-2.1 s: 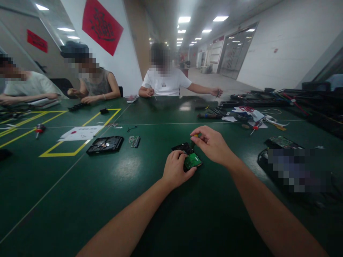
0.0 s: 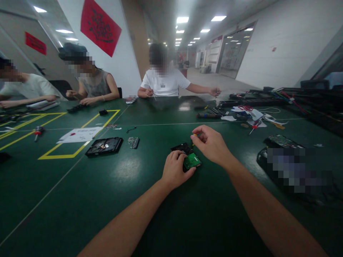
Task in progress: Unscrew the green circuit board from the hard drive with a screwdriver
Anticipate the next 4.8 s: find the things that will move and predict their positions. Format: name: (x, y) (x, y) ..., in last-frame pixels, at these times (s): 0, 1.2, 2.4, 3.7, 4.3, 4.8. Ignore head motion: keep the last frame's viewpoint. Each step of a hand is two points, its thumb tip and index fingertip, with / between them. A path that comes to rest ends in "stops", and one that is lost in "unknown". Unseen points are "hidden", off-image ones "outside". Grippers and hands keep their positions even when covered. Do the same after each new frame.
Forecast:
left hand: (194, 168)/(189, 156) (193, 168)/(190, 156) (193, 168)/(190, 156) (193, 167)/(190, 157) (176, 154)/(175, 148) (176, 154)/(176, 148)

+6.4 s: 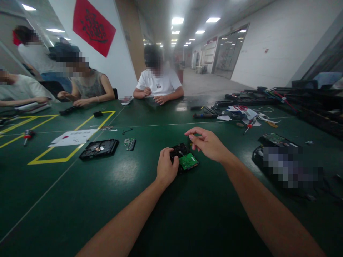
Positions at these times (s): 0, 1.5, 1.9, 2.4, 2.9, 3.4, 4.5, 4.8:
left hand: (175, 156)/(174, 149) (174, 156)/(174, 149) (175, 156)/(174, 149) (176, 156)/(174, 149) (180, 157)/(177, 151) (191, 168)/(187, 156) stops

